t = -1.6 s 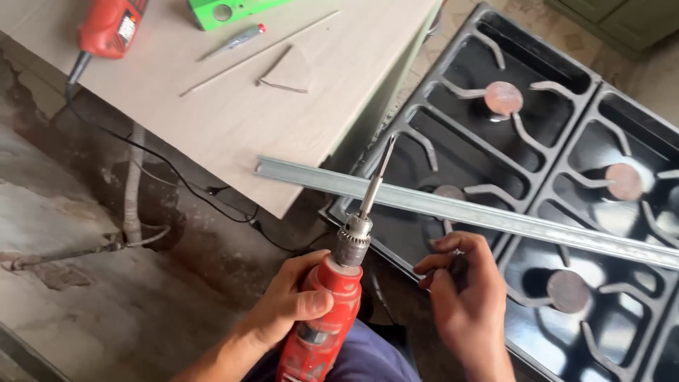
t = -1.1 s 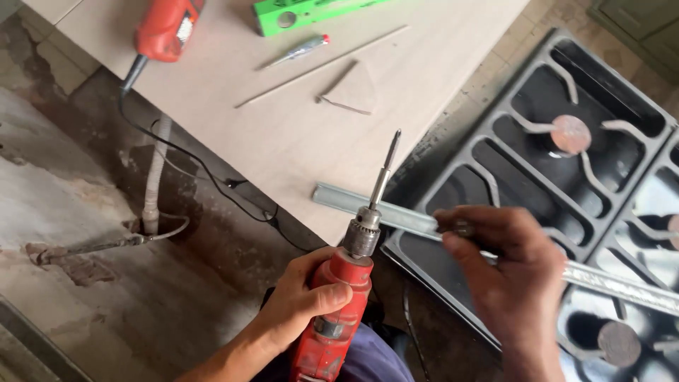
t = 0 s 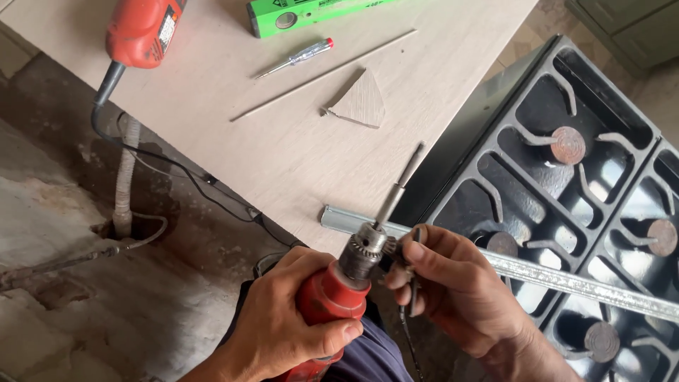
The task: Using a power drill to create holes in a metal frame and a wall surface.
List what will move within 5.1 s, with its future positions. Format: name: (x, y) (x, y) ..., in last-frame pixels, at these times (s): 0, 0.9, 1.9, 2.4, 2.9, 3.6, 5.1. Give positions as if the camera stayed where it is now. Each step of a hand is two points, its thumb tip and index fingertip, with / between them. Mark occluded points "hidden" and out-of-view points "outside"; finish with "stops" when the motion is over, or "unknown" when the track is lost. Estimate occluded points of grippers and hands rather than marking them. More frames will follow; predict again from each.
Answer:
red power drill: (329, 313) (283, 296) (292, 299) (257, 288) (270, 304) outside outside
chuck key tied with twine: (410, 253) (345, 219) (364, 240) (338, 209) (343, 219) outside outside
screwdriver bit: (401, 184) (325, 153) (336, 160) (330, 125) (320, 134) stops
left hand: (354, 329)/(345, 280) (302, 297)/(300, 262) (295, 315)/(315, 275) (257, 279)/(280, 270) (249, 287)/(307, 261) outside/(457, 367) outside
right hand: (405, 243)/(407, 262) (422, 210)/(340, 273) (450, 238)/(360, 195) (323, 137)/(337, 140) (310, 255)/(298, 257) (529, 287)/(500, 275) outside

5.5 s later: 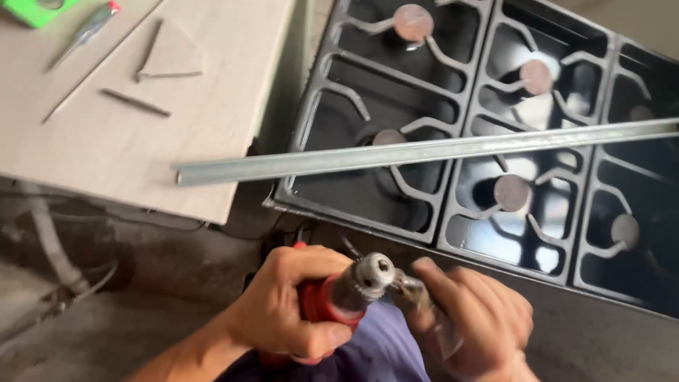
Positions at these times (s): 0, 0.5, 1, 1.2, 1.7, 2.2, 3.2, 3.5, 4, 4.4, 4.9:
red power drill: (327, 306) (315, 310) (305, 306) (305, 304) (293, 313) (306, 300) (345, 314) (361, 329) (365, 336) (363, 349) (344, 362)
chuck key tied with twine: (416, 297) (398, 289) (387, 293) (384, 287) (388, 297) (390, 315) (418, 297) (441, 303) (437, 310) (449, 333) (439, 353)
left hand: (340, 334)/(343, 306) (324, 338)/(319, 314) (317, 338)/(323, 303) (318, 333)/(314, 307) (315, 340)/(321, 304) (325, 314)/(337, 282) (366, 337)/(357, 303) (387, 349)/(372, 324) (390, 360)/(376, 331) (393, 339)/(377, 332) (396, 362)/(351, 363)
right hand: (417, 294)/(419, 265) (388, 307)/(410, 260) (396, 318)/(417, 251) (381, 322)/(401, 248) (398, 301)/(401, 278) (392, 300)/(396, 322) (420, 266)/(417, 316) (440, 307)/(442, 271) (452, 297)/(456, 285) (442, 293)/(449, 361) (539, 329)/(436, 291)

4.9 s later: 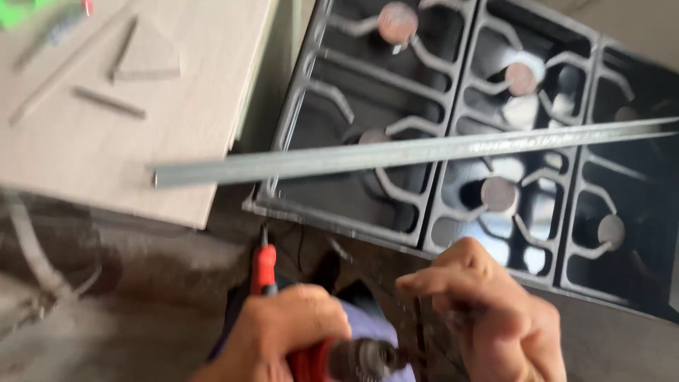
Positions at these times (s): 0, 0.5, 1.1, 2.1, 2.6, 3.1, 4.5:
red power drill: (318, 361) (314, 348) (315, 343) (307, 339) (300, 350) (303, 348) (303, 310)
chuck key tied with twine: (416, 352) (404, 324) (394, 330) (398, 324) (385, 335) (394, 349) (383, 303)
twist drill bit: hidden hidden hidden hidden hidden (429, 315) (383, 259)
left hand: (370, 362)/(327, 362) (340, 356)/(332, 337) (341, 372)/(323, 340) (345, 347)/(326, 327) (330, 334)/(318, 339) (328, 323)/(318, 338) (315, 340)/(308, 313)
right hand: (513, 330)/(415, 289) (446, 319)/(450, 286) (403, 317)/(425, 338) (390, 318)/(389, 306) (516, 285)/(473, 262) (432, 312)/(424, 312) (362, 319)/(390, 270)

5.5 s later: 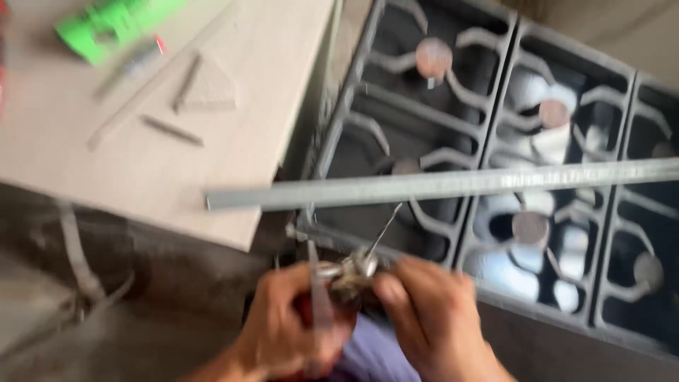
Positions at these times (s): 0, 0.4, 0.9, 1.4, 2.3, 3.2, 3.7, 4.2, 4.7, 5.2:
red power drill: (320, 313) (301, 328) (302, 356) (287, 338) (301, 341) (283, 357) (271, 357) (286, 340) (329, 356) (316, 343)
chuck key tied with twine: (337, 276) (330, 286) (319, 302) (345, 304) (361, 289) (321, 258) (300, 284) (339, 262) (381, 295) (371, 277)
twist drill bit: (384, 228) (375, 258) (360, 304) (343, 271) (332, 244) (293, 234) (282, 240) (318, 224) (378, 279) (357, 245)
left hand: (348, 328)/(330, 318) (344, 339)/(337, 317) (282, 381)/(336, 352) (309, 357)/(317, 322) (318, 334)/(331, 313) (287, 342)/(317, 323) (281, 337)/(291, 325) (311, 318)/(305, 314) (342, 346)/(348, 325) (331, 313)/(318, 316)
right hand: (386, 288)/(392, 316) (307, 353)/(287, 300) (363, 313)/(331, 289) (360, 292)/(341, 284) (395, 277)/(361, 239) (357, 310)/(365, 223) (309, 257)/(309, 285) (380, 252)/(322, 257) (398, 249)/(369, 290) (387, 252)/(375, 273)

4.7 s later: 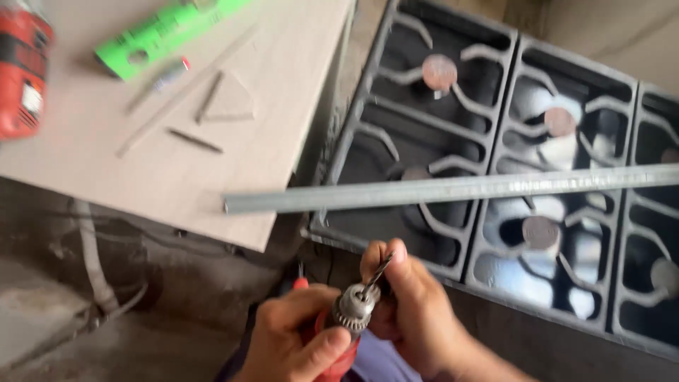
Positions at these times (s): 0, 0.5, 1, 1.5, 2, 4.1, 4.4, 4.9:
red power drill: (332, 345) (319, 335) (287, 338) (286, 350) (282, 359) outside outside outside
chuck key tied with twine: (382, 289) (372, 272) (374, 267) (323, 285) (328, 317) hidden hidden hidden
twist drill bit: (379, 272) (359, 241) (286, 227) (302, 249) (311, 259) outside (657, 365) outside
left hand: (344, 332)/(350, 318) (334, 305)/(321, 310) (272, 297)/(314, 300) (272, 313)/(314, 313) (273, 320)/(296, 331) unknown
right hand: (398, 244)/(371, 285) (388, 247)/(376, 269) (377, 281)/(388, 279) (345, 302)/(328, 301) (324, 316)/(328, 308) outside outside outside

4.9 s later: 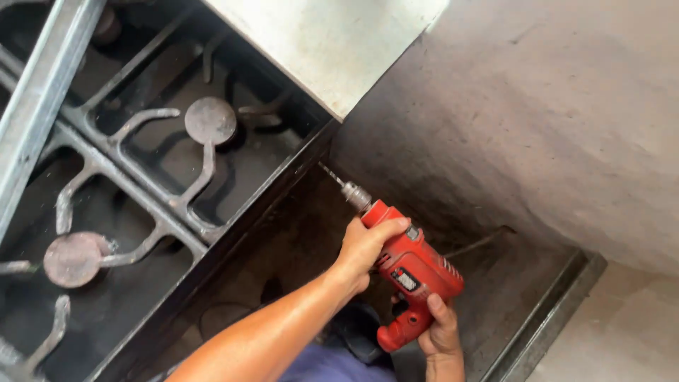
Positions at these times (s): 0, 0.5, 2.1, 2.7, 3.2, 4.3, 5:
red power drill: (408, 263) (397, 245) (401, 236) (399, 242) stops
twist drill bit: (332, 175) (318, 165) (319, 167) (320, 172) (321, 169) (318, 163) (315, 163)
left hand: (403, 223)/(394, 226) (391, 201)/(377, 207) (386, 199)/(385, 207) (338, 175)/(359, 179) (359, 173)/(373, 188) (382, 191)/(381, 199) (376, 190)/(378, 196)
right hand: (431, 298)/(424, 270) (419, 278)/(411, 254) unknown

